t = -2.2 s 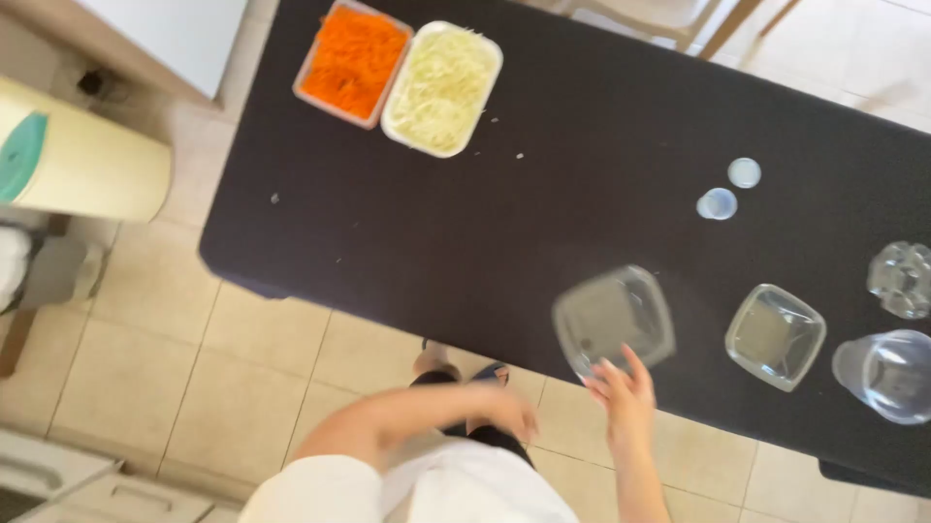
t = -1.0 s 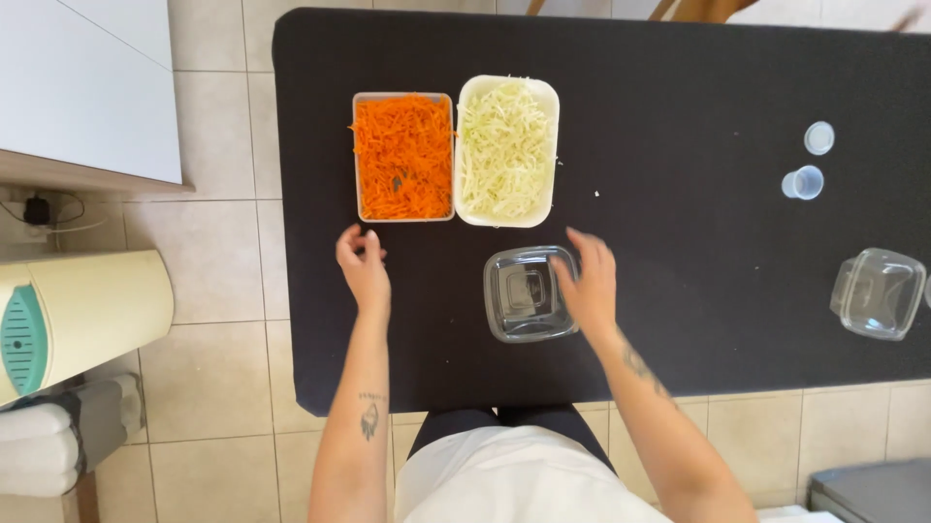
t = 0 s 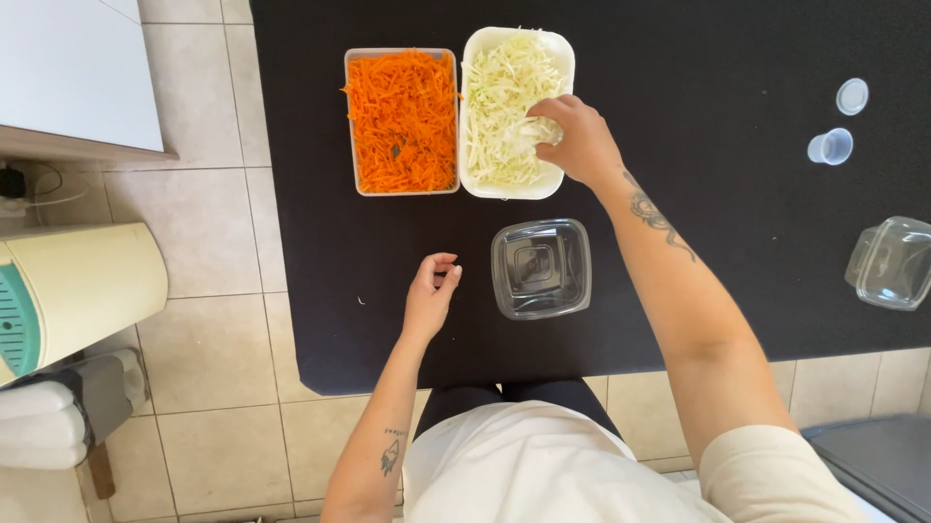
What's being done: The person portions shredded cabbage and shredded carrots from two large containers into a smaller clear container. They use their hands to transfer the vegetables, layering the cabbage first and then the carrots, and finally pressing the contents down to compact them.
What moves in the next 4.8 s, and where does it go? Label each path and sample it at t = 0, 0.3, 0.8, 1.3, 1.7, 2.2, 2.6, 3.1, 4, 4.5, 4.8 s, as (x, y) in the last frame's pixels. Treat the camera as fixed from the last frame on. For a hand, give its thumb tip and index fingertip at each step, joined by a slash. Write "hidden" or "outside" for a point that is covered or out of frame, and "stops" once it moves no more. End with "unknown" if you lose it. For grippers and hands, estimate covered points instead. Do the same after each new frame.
handful of shredded cabbage: (535, 131) (551, 126) (592, 134) (546, 278) (526, 271) (522, 275) (522, 275) (522, 275) (522, 275) hidden hidden
handful of shredded cabbage: hidden hidden hidden hidden hidden hidden (509, 152) (517, 150) (609, 202) (545, 279) (556, 284)
left hand: (457, 268)/(452, 260) (467, 271)/(466, 261) (479, 280)/(477, 268) (502, 307)/(492, 290) (514, 307)/(506, 278) (494, 305)/(490, 302) (493, 326)/(491, 324) (474, 322)/(473, 318) (500, 306)/(500, 278) (512, 292)/(507, 264) (529, 279)/(537, 269)
right hand: (540, 150)/(530, 115) (547, 145)/(544, 111) (581, 163)/(593, 118) (537, 300)/(548, 263) (512, 295)/(541, 262) (533, 253)/(536, 233) (504, 166)/(511, 134) (516, 157)/(517, 134) (582, 197)/(588, 166) (529, 284)/(535, 260) (523, 302)/(540, 274)

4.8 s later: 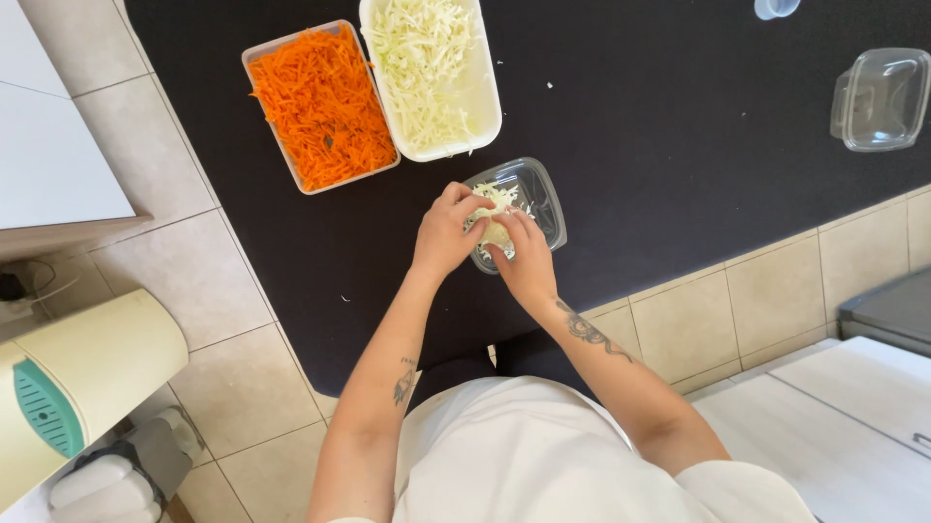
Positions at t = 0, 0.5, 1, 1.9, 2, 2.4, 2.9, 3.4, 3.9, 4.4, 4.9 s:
clear square plastic container: (512, 215) (512, 215) (515, 214) (526, 206) (526, 206) (526, 209) (519, 211) (477, 215) stops
handful of shredded cabbage: (493, 214) (495, 213) (509, 223) (507, 234) (507, 232) (507, 232) (458, 233) stops
pinch of shredded cabbage: hidden hidden hidden hidden hidden hidden hidden (418, 93) (456, 87) (441, 222) (400, 216)
left hand: (486, 223)/(491, 210) (465, 218)/(474, 201) (454, 245)/(525, 201) (472, 257)/(514, 204) (469, 258)/(506, 208) (479, 249)/(501, 210) (473, 242)/(453, 236) (431, 245)/(425, 243) (394, 235)/(386, 230) (431, 240)/(420, 226) (393, 207)/(392, 205)
right hand: (488, 248)/(494, 214) (505, 264)/(477, 242) (489, 252)/(489, 236) (494, 267)/(526, 200) (499, 263)/(522, 212) (510, 263)/(518, 212) (522, 244)/(528, 232) (415, 116)/(415, 79) (460, 90)/(455, 75) (467, 232)/(459, 218) (474, 248)/(458, 212)

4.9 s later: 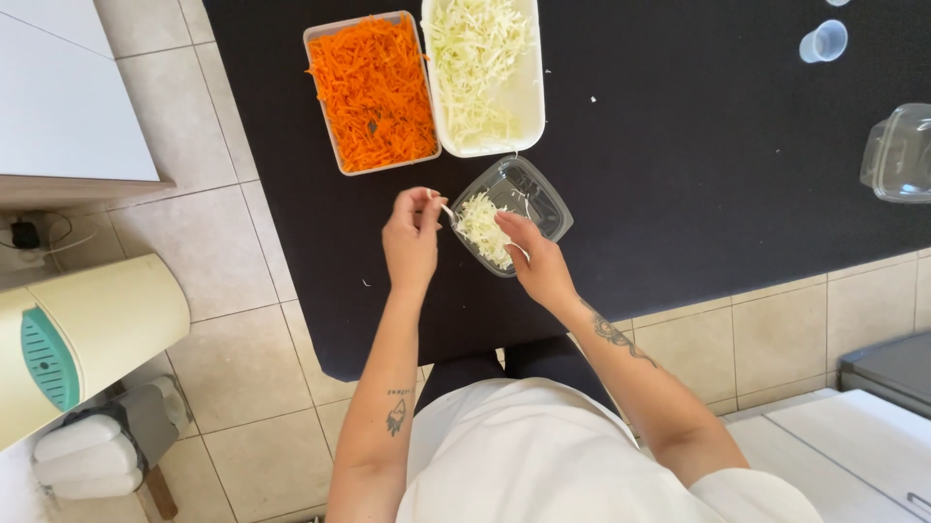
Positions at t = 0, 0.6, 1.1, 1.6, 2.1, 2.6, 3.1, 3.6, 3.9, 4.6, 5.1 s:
pinch of shredded cabbage: (442, 206) (470, 215) hidden hidden hidden hidden hidden hidden hidden hidden hidden
pinch of shredded cabbage: hidden hidden hidden hidden hidden (496, 110) (534, 151) (489, 225) hidden hidden hidden
left hand: (437, 197)/(436, 195) (477, 230)/(461, 214) (480, 248)/(475, 231) (483, 232)/(469, 211) (454, 250)/(440, 243) (498, 269)/(493, 261) (489, 245)/(483, 224) (491, 229)/(475, 208) (478, 225)/(493, 218) (467, 255)/(494, 215) (478, 287)/(514, 217)
right hand: (508, 248)/(498, 210) (509, 230)/(502, 218) (508, 149)/(518, 146) (499, 259)/(502, 243) (547, 166)/(548, 154) (513, 110)/(498, 107) (538, 152)/(536, 131) (506, 243)/(498, 228) (523, 245)/(520, 225) (533, 241)/(538, 217) (519, 252)/(536, 213)

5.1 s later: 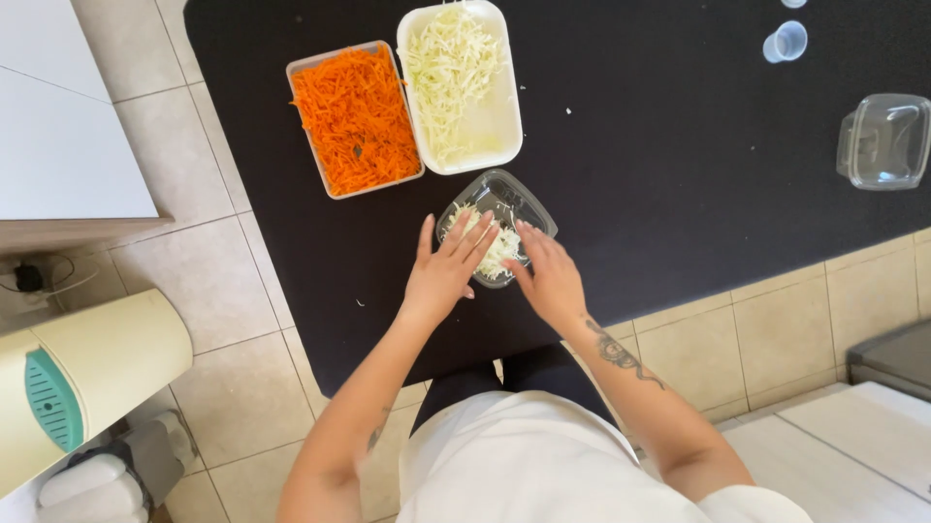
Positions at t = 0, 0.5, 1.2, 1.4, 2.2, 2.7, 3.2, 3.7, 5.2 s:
pinch of shredded cabbage: hidden hidden (446, 128) (441, 123) (490, 233) (490, 252) hidden hidden hidden
pinch of shredded cabbage: hidden hidden hidden hidden hidden hidden hidden (466, 141) (505, 174)
left hand: (466, 299)/(496, 229) (443, 327)/(434, 286) (437, 321)/(433, 291) (434, 324)/(433, 298) (471, 288)/(470, 273) (474, 255)/(486, 237) (457, 249)/(474, 231) (454, 314)/(460, 299) (455, 284)/(452, 272)
right hand: (504, 262)/(517, 224) (459, 118)/(460, 79) (442, 139)/(444, 121) (446, 133)/(437, 104) (498, 242)/(493, 219) (492, 262)/(494, 257) (499, 267)/(499, 263) (462, 145)/(465, 132) (514, 167)/(520, 153)

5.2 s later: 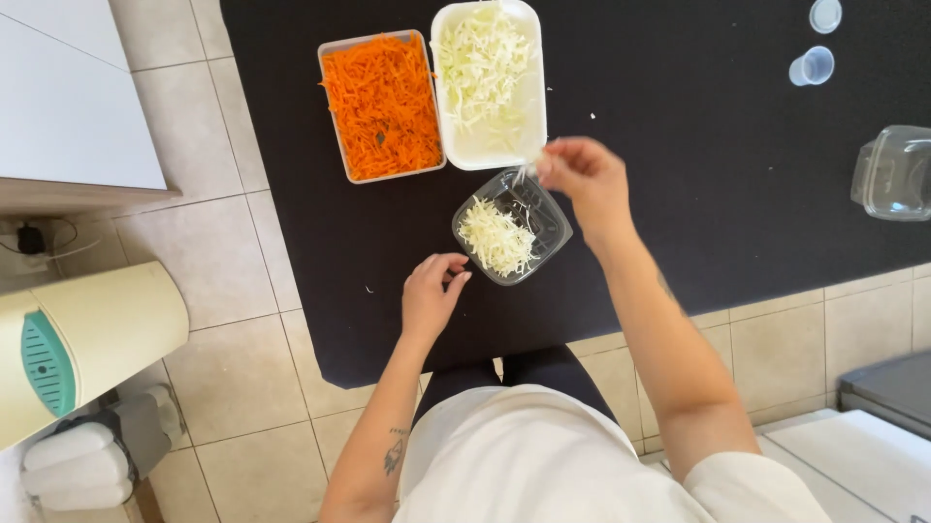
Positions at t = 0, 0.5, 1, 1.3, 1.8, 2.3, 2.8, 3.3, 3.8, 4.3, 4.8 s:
pinch of shredded cabbage: (529, 169) (498, 254) hidden hidden hidden hidden hidden hidden hidden hidden hidden
left hand: (468, 275)/(466, 263) (498, 266)/(484, 253) (483, 247)/(474, 238) (484, 248)/(474, 241) (484, 252)/(481, 247) (472, 219)/(482, 205) (468, 217)/(476, 211) (486, 240)/(506, 220) (492, 247)/(495, 240) (469, 272)/(520, 209) (480, 276)/(507, 201)
right hand: (539, 162)/(547, 148) (506, 251)/(513, 240) (523, 251)/(525, 242) (531, 186)/(534, 176) (506, 254)/(509, 244) (503, 271)/(502, 266) (518, 266)/(517, 258) (510, 266)/(521, 245) (529, 254)/(526, 249) (481, 285)/(519, 219) (499, 281)/(529, 219)

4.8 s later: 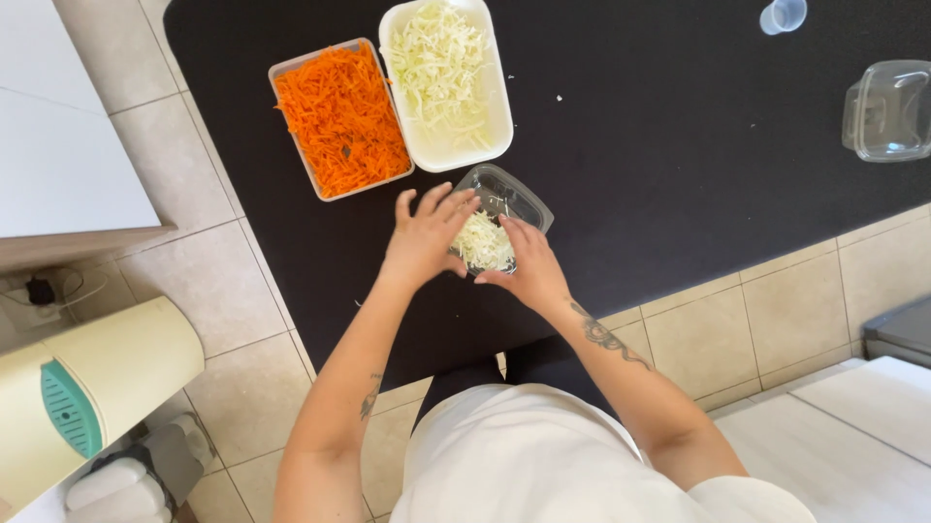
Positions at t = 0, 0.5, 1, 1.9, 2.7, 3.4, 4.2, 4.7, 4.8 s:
left hand: (460, 280)/(475, 203) (437, 226)/(444, 213) (456, 250)/(460, 252) (430, 240)/(439, 227) (462, 240)/(467, 230) (452, 242)/(454, 234) (474, 278)/(472, 270) (469, 276)/(464, 270) (448, 282)/(444, 279)
right hand: (480, 283)/(502, 217) (522, 238)/(514, 226) (511, 244)/(510, 236) (499, 258)/(488, 249) (473, 250)/(476, 246) (492, 265)/(494, 254) (511, 263)/(513, 258) (504, 239)/(501, 228) (488, 199)/(486, 186)

